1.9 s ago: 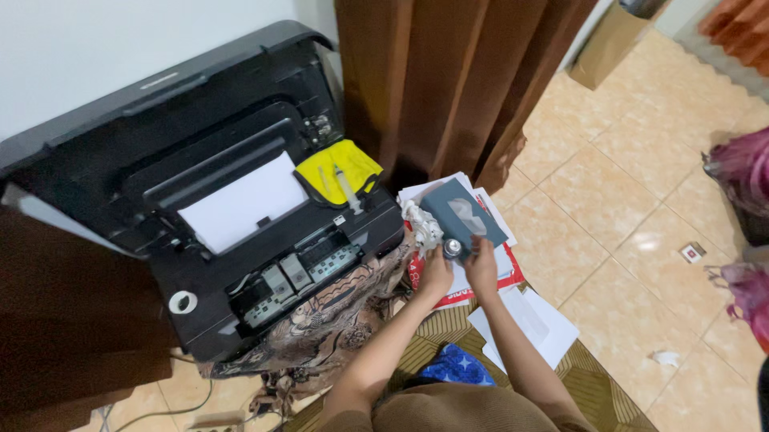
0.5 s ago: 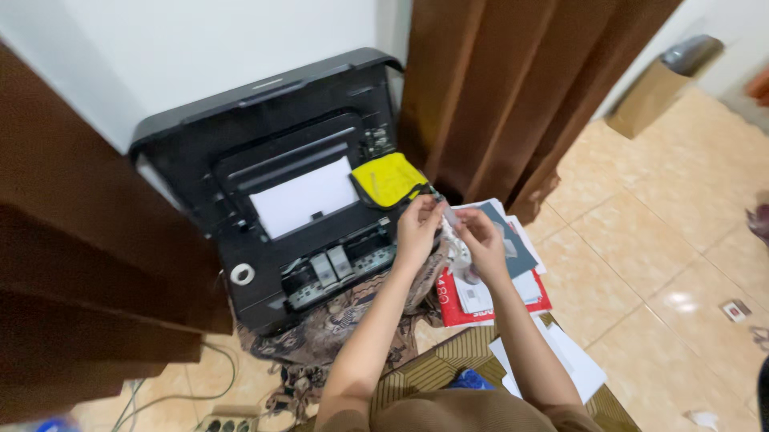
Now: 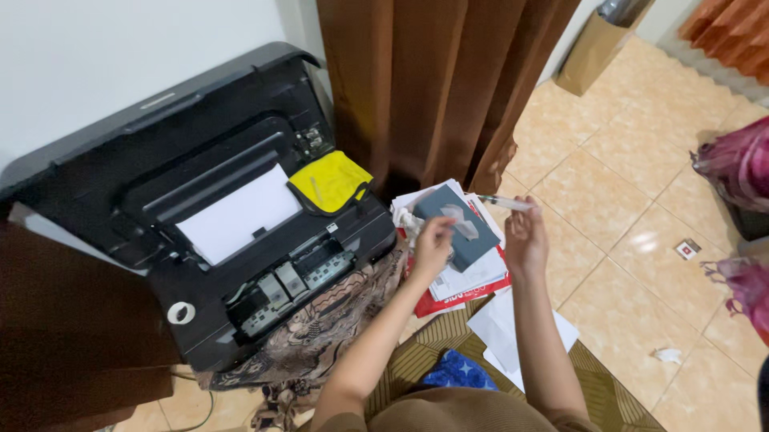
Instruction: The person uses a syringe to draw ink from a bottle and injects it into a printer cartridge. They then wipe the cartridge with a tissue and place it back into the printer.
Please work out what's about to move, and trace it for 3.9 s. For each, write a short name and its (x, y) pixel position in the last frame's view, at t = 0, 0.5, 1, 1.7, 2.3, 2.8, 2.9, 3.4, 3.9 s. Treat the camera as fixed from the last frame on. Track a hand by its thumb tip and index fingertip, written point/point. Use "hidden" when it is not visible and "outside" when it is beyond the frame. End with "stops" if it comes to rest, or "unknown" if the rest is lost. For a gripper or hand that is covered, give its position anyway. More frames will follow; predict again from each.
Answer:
clear plastic syringe: (509, 204) (530, 225) (523, 227) (504, 188) (469, 181) (451, 184) (442, 185) (396, 183) (373, 179)
ink bottle with red label: (433, 260) (442, 257) (441, 258) (427, 261) (390, 256) (380, 249) (375, 248) (337, 252) (316, 257)
left hand: (449, 234)/(453, 222) (452, 268)/(433, 246) (451, 267)/(438, 245) (438, 277)/(421, 244) (402, 273)/(379, 240) (391, 267)/(367, 234) (386, 265)/(362, 232) (348, 270)/(319, 240) (327, 276)/(293, 250)
right hand: (536, 210)/(527, 199) (558, 223)/(551, 214) (553, 221)/(547, 214) (524, 178)/(517, 164) (481, 177)/(475, 160) (466, 181)/(459, 166) (457, 182)/(451, 166) (410, 171)/(395, 165) (385, 160)/(367, 168)

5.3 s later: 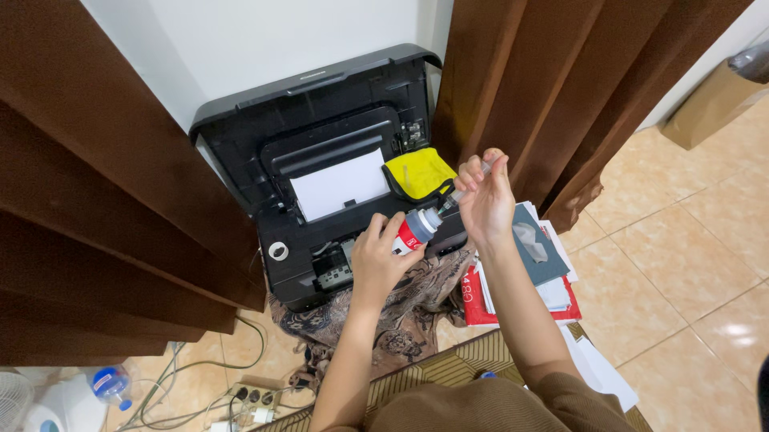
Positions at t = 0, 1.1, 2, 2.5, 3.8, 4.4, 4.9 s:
right hand: (508, 156)/(489, 161) (518, 152)/(496, 158) (523, 151)/(500, 156) (525, 151)/(502, 156) (511, 149)/(501, 151) (516, 150)/(503, 148) (505, 150)/(496, 154)

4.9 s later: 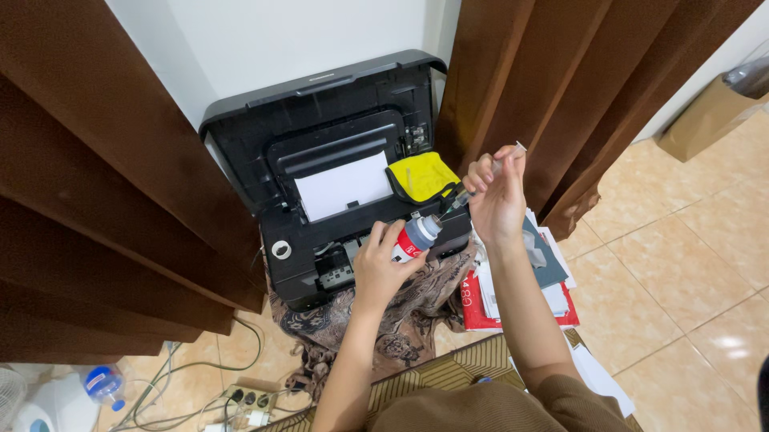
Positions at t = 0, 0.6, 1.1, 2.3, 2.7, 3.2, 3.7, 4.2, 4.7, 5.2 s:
right hand: (511, 156)/(501, 160) (505, 161)/(496, 154) (507, 154)/(500, 153) (503, 157)/(498, 154) (508, 155)/(499, 152) (500, 157)/(493, 157) (505, 154)/(497, 155) (507, 154)/(496, 156) (502, 158)/(490, 154) (494, 161)/(483, 163)

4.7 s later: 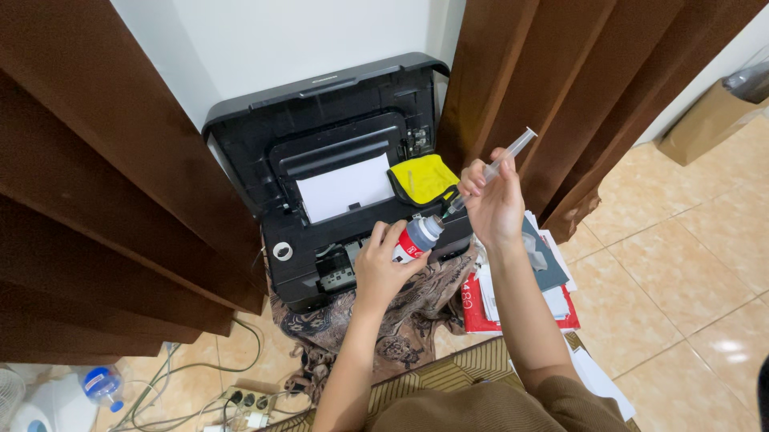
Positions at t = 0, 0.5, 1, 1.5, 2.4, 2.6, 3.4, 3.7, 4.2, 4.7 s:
right hand: (505, 161)/(493, 157) (497, 163)/(486, 166) (501, 163)/(488, 167) (502, 164)/(487, 166) (517, 158)/(501, 158) (521, 156)/(506, 157) (529, 156)/(510, 158) (530, 156)/(511, 157) (518, 160)/(505, 161) (519, 157)/(507, 159)

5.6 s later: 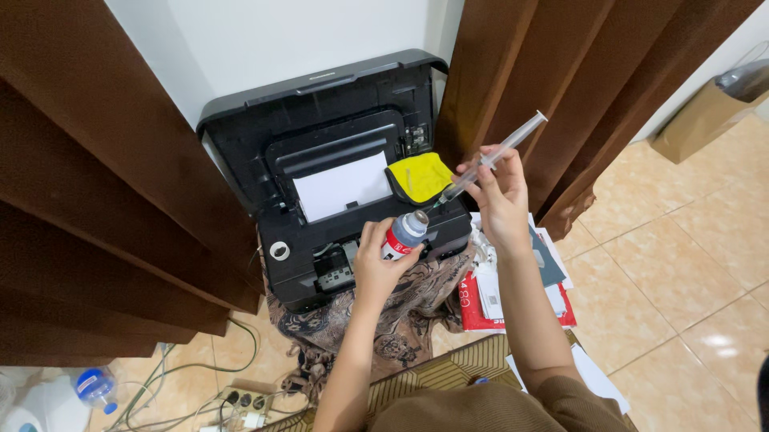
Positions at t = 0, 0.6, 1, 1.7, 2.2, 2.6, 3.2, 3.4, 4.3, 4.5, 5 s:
clear plastic syringe: (487, 161) (489, 164) (496, 166) (513, 171) (557, 229) (555, 236) (450, 201) (421, 200) (393, 203) (394, 202) (399, 200)
ink bottle with red label: (404, 235) (404, 235) (409, 236) (422, 239) (459, 263) (475, 268) (344, 234) (301, 248) (271, 260) stops
left hand: (421, 248)/(395, 222) (420, 247)/(395, 221) (426, 247)/(400, 221) (441, 250)/(417, 224) (479, 270)/(463, 243) (497, 273)/(478, 247) (363, 235)/(331, 222) (317, 251)/(283, 240) (286, 267)/(252, 257) (288, 267)/(252, 256) (281, 272)/(234, 261)
right hand: (483, 167)/(486, 154) (492, 164)/(494, 154) (504, 162)/(502, 156) (522, 170)/(519, 164) (566, 228)/(570, 228) (557, 237)/(565, 232) (459, 208)/(461, 197) (428, 207)/(431, 197) (398, 209)/(399, 200) (399, 208)/(401, 201) (404, 205)/(407, 197)

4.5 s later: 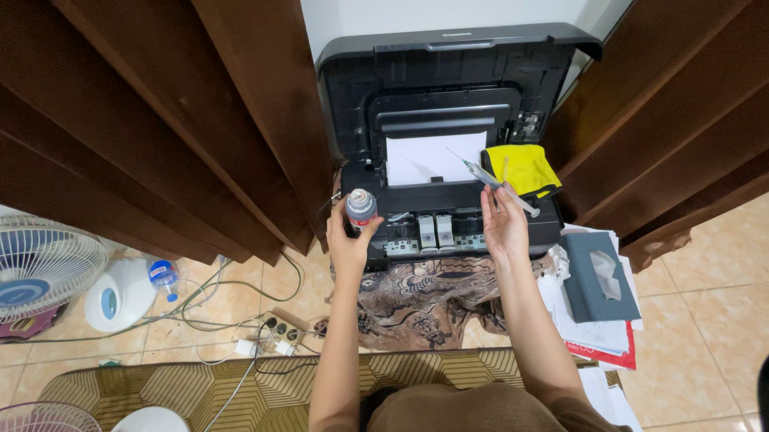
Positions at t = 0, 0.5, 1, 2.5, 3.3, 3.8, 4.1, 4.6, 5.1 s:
clear plastic syringe: (497, 184) (502, 183) (531, 174) (528, 193) (529, 191) (527, 187) (523, 194) stops
ink bottle with red label: (359, 209) (364, 211) (369, 208) (369, 208) (369, 208) (369, 208) (369, 208) (359, 204) (318, 211)
left hand: (380, 220)/(348, 200) (375, 223)/(333, 200) (520, 200)/(512, 188) (537, 176)/(528, 180) (534, 176)/(531, 184) (532, 183)/(523, 171) (400, 204)/(358, 194) (374, 216)/(347, 200) (336, 218)/(311, 205)
right hand: (502, 191)/(503, 184) (509, 190)/(510, 182) (545, 190)/(550, 181) (544, 210)/(549, 202) (542, 212)/(552, 202) (536, 197)/(556, 181) (452, 197)/(456, 180) (376, 228)/(375, 200) (364, 210)/(363, 186)

